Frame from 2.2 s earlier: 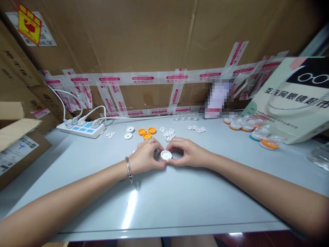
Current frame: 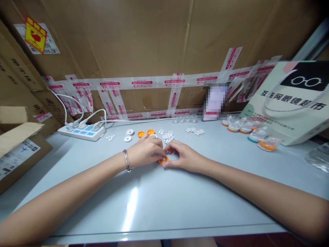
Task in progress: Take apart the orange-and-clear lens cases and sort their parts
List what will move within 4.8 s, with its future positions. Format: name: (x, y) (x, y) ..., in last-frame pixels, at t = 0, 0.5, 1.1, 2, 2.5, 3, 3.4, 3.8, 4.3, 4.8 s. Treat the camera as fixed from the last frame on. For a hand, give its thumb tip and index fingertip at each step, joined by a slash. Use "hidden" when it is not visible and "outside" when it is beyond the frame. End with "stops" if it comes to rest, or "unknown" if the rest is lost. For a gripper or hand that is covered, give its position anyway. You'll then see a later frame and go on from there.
small white gear: hidden hidden hidden (137, 135) (132, 157) hidden hidden hidden hidden hidden
small white gear: (164, 161) (164, 161) (164, 161) (164, 161) (164, 161) (164, 161) hidden hidden hidden (126, 151)
left hand: (163, 159)/(166, 159) (162, 156)/(161, 159) (160, 154)/(161, 156) (139, 137)/(140, 139) (129, 156)/(131, 158) (156, 151)/(158, 152) (163, 158)/(165, 160) (164, 157)/(163, 160) (163, 152)/(164, 154) (122, 153)/(125, 154)
right hand: (162, 167)/(165, 155) (163, 163)/(164, 157) stops

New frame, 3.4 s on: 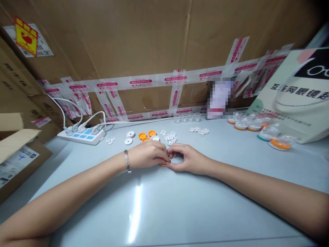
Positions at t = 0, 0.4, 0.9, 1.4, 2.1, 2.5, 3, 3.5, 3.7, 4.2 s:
left hand: (165, 162)/(168, 164) (167, 161)/(166, 164) (166, 157)/(167, 158) (122, 158)/(125, 159) (131, 155)/(137, 157) (163, 160)/(163, 159) (163, 162)/(163, 162) (162, 162)/(160, 163) (163, 163)/(160, 164) (162, 159)/(163, 161)

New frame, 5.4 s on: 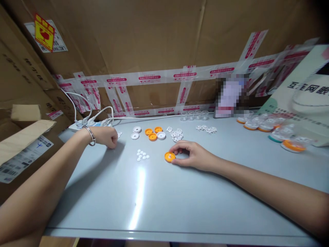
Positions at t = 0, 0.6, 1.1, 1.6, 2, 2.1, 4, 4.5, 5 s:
orange round case base: (170, 157) (169, 156) (168, 155) (134, 133) stops
flat white gear disc: hidden hidden hidden (169, 157) (169, 157) (169, 157) (115, 134) hidden hidden
left hand: (113, 146)/(111, 148) (172, 163)/(168, 152) (169, 160)/(167, 155) (138, 136)/(130, 135) (141, 136)/(134, 132) (146, 135)/(142, 131) (112, 132)/(114, 136) (109, 136)/(110, 138) (112, 135)/(113, 135)
right hand: (173, 161)/(170, 155) (173, 162)/(170, 155) (175, 164)/(171, 149) (175, 164)/(173, 150) (175, 163)/(174, 152) (178, 153)/(178, 148) unknown

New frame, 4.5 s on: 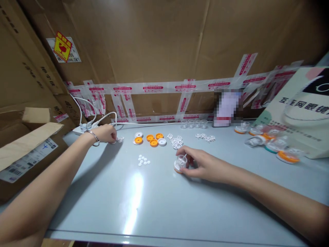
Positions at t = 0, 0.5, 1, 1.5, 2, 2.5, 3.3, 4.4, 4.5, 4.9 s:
orange case base with white insert: (179, 167) (175, 166) (173, 164) (173, 164) (172, 165) (172, 164) (171, 163) (170, 160) stops
clear plastic case cup: (181, 161) (177, 161) (176, 158) (175, 159) (173, 159) (173, 159) (174, 159) (172, 156) stops
left hand: (113, 140)/(113, 143) (116, 140)/(116, 139) (117, 140)/(117, 136) (170, 163)/(183, 154) (177, 166)/(175, 155) (174, 172)/(172, 153) (175, 173)/(170, 155) (164, 164)/(156, 146) (165, 166)/(156, 145) (173, 169)/(169, 159)
right hand: (181, 171)/(178, 160) (176, 173)/(176, 159) (174, 169)/(175, 160) (172, 168)/(174, 164) (171, 171)/(173, 166) (168, 170)/(174, 158) (167, 165)/(174, 158) (167, 163)/(172, 158) (167, 163)/(172, 158) (166, 161)/(172, 155)

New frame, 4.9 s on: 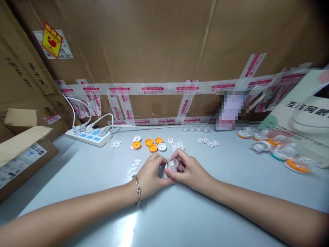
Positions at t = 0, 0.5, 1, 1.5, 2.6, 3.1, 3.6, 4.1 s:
clear plastic case cup: (173, 164) (172, 164) (173, 166) (173, 166) (171, 167) (175, 162) (176, 123) (178, 124)
right hand: (168, 172)/(173, 164) (168, 170)/(166, 164) (167, 172)/(169, 160) (168, 176)/(171, 154) (168, 176)/(169, 159) (171, 166)/(169, 154) (175, 126)/(173, 119) (174, 127)/(177, 121)

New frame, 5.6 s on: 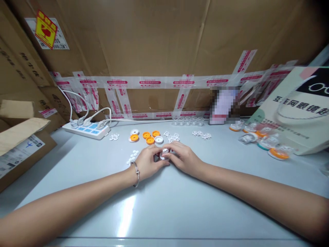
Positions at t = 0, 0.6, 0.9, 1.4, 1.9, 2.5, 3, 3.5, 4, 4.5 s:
white lens basket: (165, 151) (168, 142) (166, 142) (165, 144) (167, 149) (168, 148) (163, 141) (164, 143) (160, 139) (161, 139)
left hand: (169, 162)/(167, 158) (167, 151)/(168, 139) (166, 146)/(169, 138) (165, 148)/(167, 143) (165, 151)/(168, 148) (165, 151)/(169, 148) (166, 145)/(164, 141) (167, 148)/(164, 143) (162, 141)/(164, 137) (164, 143)/(159, 140)
right hand: (166, 153)/(160, 153) (168, 146)/(172, 141) (168, 145)/(169, 140) (168, 144)/(164, 143) (166, 148)/(160, 145) (166, 147)/(164, 147) (166, 145)/(166, 143) (170, 145)/(171, 144) (176, 132)/(177, 132) (171, 135)/(171, 136)

